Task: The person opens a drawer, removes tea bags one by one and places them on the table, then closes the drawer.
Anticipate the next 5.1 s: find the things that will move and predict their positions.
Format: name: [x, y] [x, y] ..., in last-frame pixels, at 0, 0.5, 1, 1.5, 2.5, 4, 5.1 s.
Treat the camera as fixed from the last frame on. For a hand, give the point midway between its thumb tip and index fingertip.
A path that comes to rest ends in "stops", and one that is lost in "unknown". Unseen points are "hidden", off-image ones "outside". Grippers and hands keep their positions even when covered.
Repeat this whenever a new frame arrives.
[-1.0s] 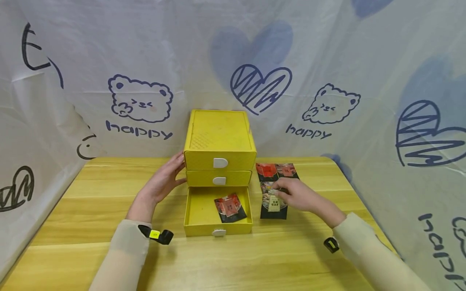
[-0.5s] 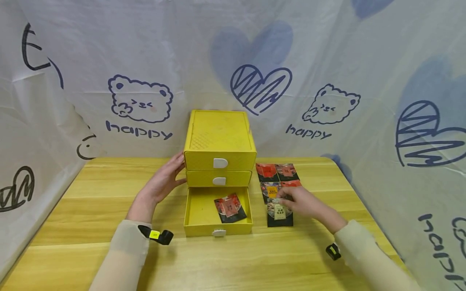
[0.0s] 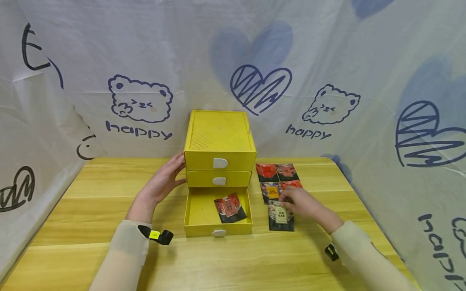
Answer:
right hand: [276, 201] [275, 201] [274, 203] [274, 203] [266, 190] [234, 195] [227, 209]

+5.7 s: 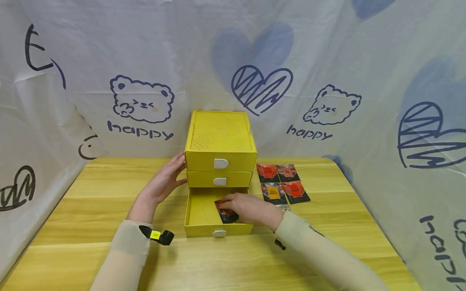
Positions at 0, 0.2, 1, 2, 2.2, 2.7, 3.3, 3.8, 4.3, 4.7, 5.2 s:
red and black tea bag: [228, 210] [228, 210] [224, 209] [222, 208] [224, 205] [229, 201] [240, 197] [255, 198] [267, 195] [280, 194] [296, 200]
right hand: [225, 211] [225, 211] [224, 205] [224, 203] [225, 201] [230, 198] [243, 195] [258, 195] [273, 195] [285, 195] [297, 199]

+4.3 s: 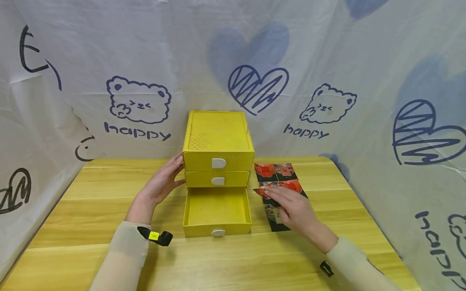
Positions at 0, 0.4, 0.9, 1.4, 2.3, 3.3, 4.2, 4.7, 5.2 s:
red and black tea bag: [265, 194] [278, 193] [293, 199] [299, 204] [301, 211] stops
right hand: [270, 193] [283, 194] [294, 198] [297, 202] [299, 208] [296, 214] [297, 212] [290, 197] [266, 199]

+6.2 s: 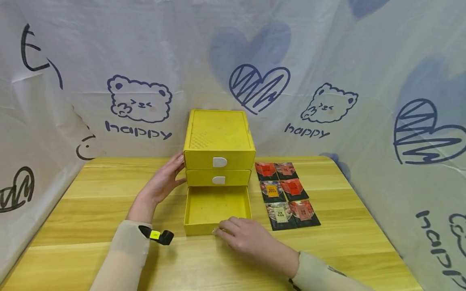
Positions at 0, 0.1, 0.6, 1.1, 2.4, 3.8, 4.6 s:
yellow drawer with white tab: [218, 221] [218, 221] [218, 220] [217, 219] [217, 211] [217, 200] [217, 195]
right hand: [219, 228] [217, 229] [214, 232] [213, 227] [216, 214] [215, 203] [216, 196]

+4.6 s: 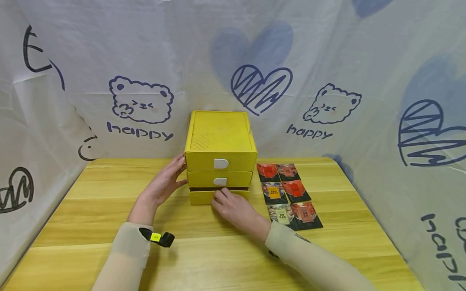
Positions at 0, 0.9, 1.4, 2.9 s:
left hand: [188, 155] [187, 155] [188, 156] [156, 169]
right hand: [217, 197] [216, 194] [216, 196] [274, 170]

